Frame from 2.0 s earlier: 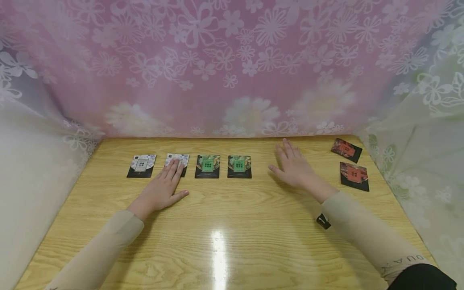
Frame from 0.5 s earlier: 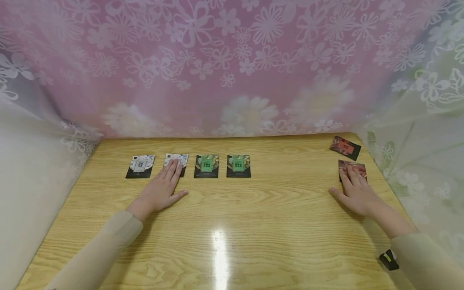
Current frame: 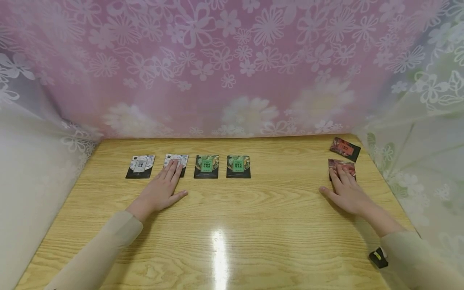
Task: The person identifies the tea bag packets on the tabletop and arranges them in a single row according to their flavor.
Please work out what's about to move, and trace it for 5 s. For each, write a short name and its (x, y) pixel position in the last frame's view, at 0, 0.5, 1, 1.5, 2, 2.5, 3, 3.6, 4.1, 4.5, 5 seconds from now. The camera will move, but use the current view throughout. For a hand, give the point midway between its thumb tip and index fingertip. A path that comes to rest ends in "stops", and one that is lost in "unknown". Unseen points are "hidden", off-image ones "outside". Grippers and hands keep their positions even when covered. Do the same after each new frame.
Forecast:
red and black tea bag packet: (343, 172) (326, 170) (306, 168) (288, 167) (280, 167) hidden hidden (271, 166) stops
right hand: (330, 177) (314, 177) (295, 176) (278, 176) (270, 177) unknown

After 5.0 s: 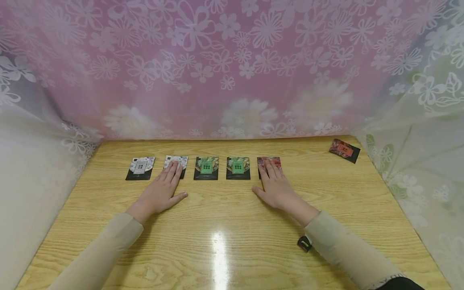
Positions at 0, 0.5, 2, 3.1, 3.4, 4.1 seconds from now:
red and black tea bag packet: (344, 151) (344, 151) (344, 149) (344, 150) (341, 151) (324, 157)
right hand: (261, 174) (278, 163) (332, 148) (337, 151) (333, 153) (316, 158)

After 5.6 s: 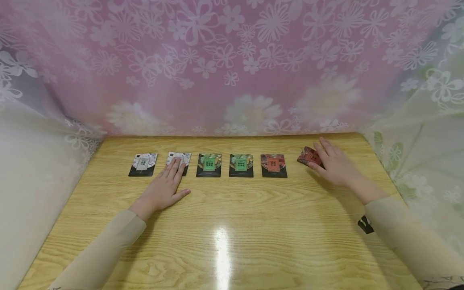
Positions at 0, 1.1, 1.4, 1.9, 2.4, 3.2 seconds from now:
right hand: (315, 153) (310, 169) (308, 167) (302, 166) (301, 168) unknown

